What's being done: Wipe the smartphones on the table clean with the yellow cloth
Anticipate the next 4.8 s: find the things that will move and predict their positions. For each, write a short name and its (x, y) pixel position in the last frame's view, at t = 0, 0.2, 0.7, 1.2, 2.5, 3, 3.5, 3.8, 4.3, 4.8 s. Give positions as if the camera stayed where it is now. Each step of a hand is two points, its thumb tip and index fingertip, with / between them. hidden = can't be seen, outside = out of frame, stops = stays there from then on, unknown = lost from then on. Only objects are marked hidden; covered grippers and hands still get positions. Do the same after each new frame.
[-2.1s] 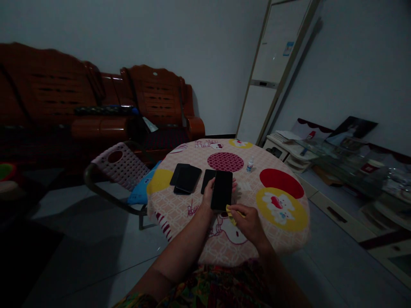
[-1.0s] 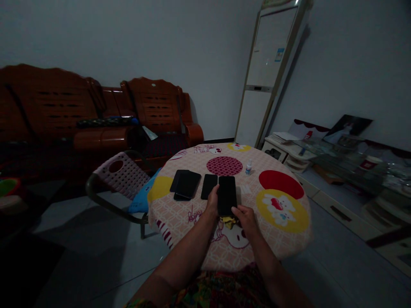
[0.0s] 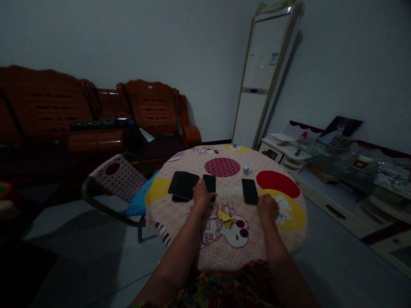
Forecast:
black smartphone with white sticker: (209, 186) (210, 185) (218, 184) (234, 194) stops
small yellow cloth: (225, 218) (225, 218) (233, 203) (243, 182) (235, 187) (245, 184) (232, 200) (243, 183) (234, 191) (246, 187)
left hand: (215, 194)/(203, 180) (215, 193)/(206, 182) (218, 188)/(218, 183) (231, 193)/(235, 187) (228, 189)/(239, 193) (227, 188)/(240, 192) (225, 187)/(235, 192) (227, 188)/(241, 192) (225, 187)/(236, 193) (225, 187)/(239, 191)
right hand: (260, 196)/(258, 198) (237, 203)/(235, 202) (234, 203)/(231, 200) (245, 183)/(242, 179) (235, 188)/(233, 183) (246, 184)/(244, 180) (233, 200)/(231, 195) (243, 182)/(241, 179) (237, 193)/(234, 189) (246, 188)/(243, 185)

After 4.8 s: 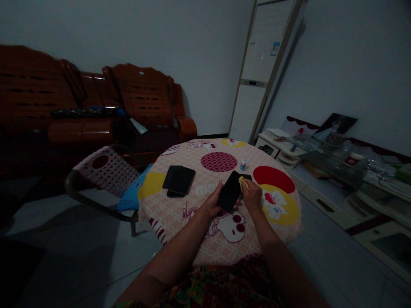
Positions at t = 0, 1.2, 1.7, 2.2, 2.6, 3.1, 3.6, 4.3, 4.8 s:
black smartphone with white sticker: (231, 192) (227, 192) (225, 187) (222, 184) (226, 190) (229, 195) stops
small yellow cloth: (243, 182) (230, 188) (218, 200) (225, 199) (233, 193) (245, 184) (241, 181) (224, 193) (239, 182)
left hand: (222, 181)/(236, 186) (220, 182)/(231, 187) (213, 179)/(230, 182) (215, 181)/(227, 182) (219, 184)/(230, 188) (223, 185)/(236, 194) (225, 185)/(236, 195) (218, 182)/(228, 194) (220, 182)/(235, 190)
right hand: (243, 183)/(240, 180) (231, 190)/(227, 187) (219, 201)/(214, 196) (227, 201)/(222, 195) (234, 195)/(231, 191) (247, 186)/(244, 182) (242, 182)/(239, 179) (224, 193)/(219, 190) (240, 183)/(237, 180)

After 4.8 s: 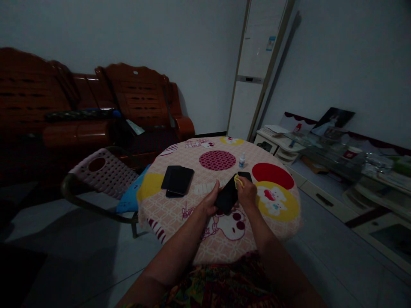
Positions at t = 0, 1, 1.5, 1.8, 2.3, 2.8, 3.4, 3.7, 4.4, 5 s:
small yellow cloth: (238, 181) (238, 181) (229, 188) (232, 185) (226, 200) (241, 180) (228, 198) (243, 191) (241, 194) (237, 194)
left hand: (219, 181)/(234, 188) (218, 181)/(232, 188) (217, 179)/(230, 187) (220, 181)/(232, 189) (214, 179)/(228, 185) (218, 180)/(234, 188) (216, 179)/(228, 184) (217, 181)/(231, 187) (223, 184)/(228, 186) (227, 187)/(237, 196)
right hand: (238, 181)/(235, 178) (238, 182)/(236, 180) (231, 190)/(227, 188) (233, 184)/(229, 181) (228, 202)/(223, 198) (241, 181)/(238, 178) (230, 200)/(225, 196) (245, 194)/(243, 190) (242, 196)/(240, 192) (238, 196)/(235, 192)

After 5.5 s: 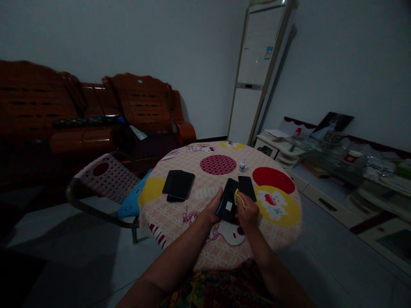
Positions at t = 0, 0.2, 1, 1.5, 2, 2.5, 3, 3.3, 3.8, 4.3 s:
small yellow cloth: (238, 197) (232, 194) (232, 193) (235, 188) (235, 188) (238, 183) (240, 183) (240, 183) (235, 187) (237, 182)
left hand: (222, 188)/(237, 197) (222, 187)/(235, 199) (230, 192)/(235, 196) (230, 193)/(236, 196) (231, 193)/(235, 194) (230, 193)/(237, 198) (229, 192)/(237, 197) (229, 191)/(237, 198) (224, 188)/(235, 193) (224, 188)/(236, 196)
right hand: (240, 198)/(237, 193) (234, 196)/(230, 190) (232, 194)/(229, 189) (234, 189)/(233, 189) (235, 188)/(234, 188) (238, 180)/(237, 181) (240, 180)/(239, 182) (240, 182)/(239, 182) (235, 188)/(233, 188) (237, 181)/(236, 181)

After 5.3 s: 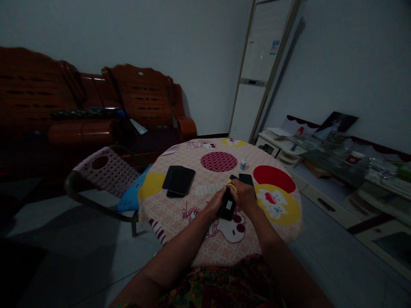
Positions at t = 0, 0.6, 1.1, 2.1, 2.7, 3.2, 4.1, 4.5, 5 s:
small yellow cloth: (231, 187) (233, 185) (237, 183) (233, 187) (237, 181) (232, 193) (234, 193) (243, 184) (233, 199)
right hand: (232, 187)/(230, 186) (234, 187)/(232, 185) (237, 185)/(233, 182) (234, 188)/(230, 185) (237, 181)/(233, 178) (233, 193)/(229, 191) (236, 195)/(232, 192) (243, 185)/(240, 182) (235, 201)/(230, 198)

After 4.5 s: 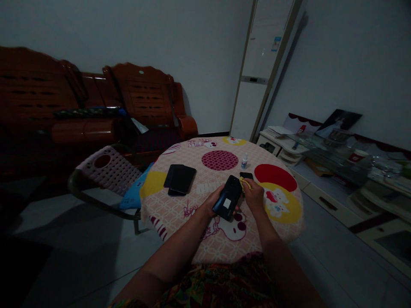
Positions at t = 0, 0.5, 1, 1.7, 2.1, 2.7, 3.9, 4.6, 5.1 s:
black smartphone with white sticker: (228, 198) (227, 197) (226, 196) (227, 191) (226, 193) (224, 191) hidden (220, 187) (220, 187)
small yellow cloth: (244, 183) (234, 198) (229, 186) (219, 203) (226, 192) (229, 207) (216, 204) (219, 203) (227, 202)
left hand: (224, 185)/(238, 194) (223, 185)/(235, 193) (225, 185)/(234, 192) (221, 184)/(235, 192) (222, 185)/(230, 190) (218, 183)/(233, 186) unknown
right hand: (244, 183)/(240, 181) (236, 199)/(231, 196) (231, 188)/(226, 186) (220, 205)/(215, 204) (227, 194)/(223, 191) (230, 209)/(225, 206) (217, 206)/(212, 204) (221, 205)/(217, 202) (228, 204)/(224, 200)

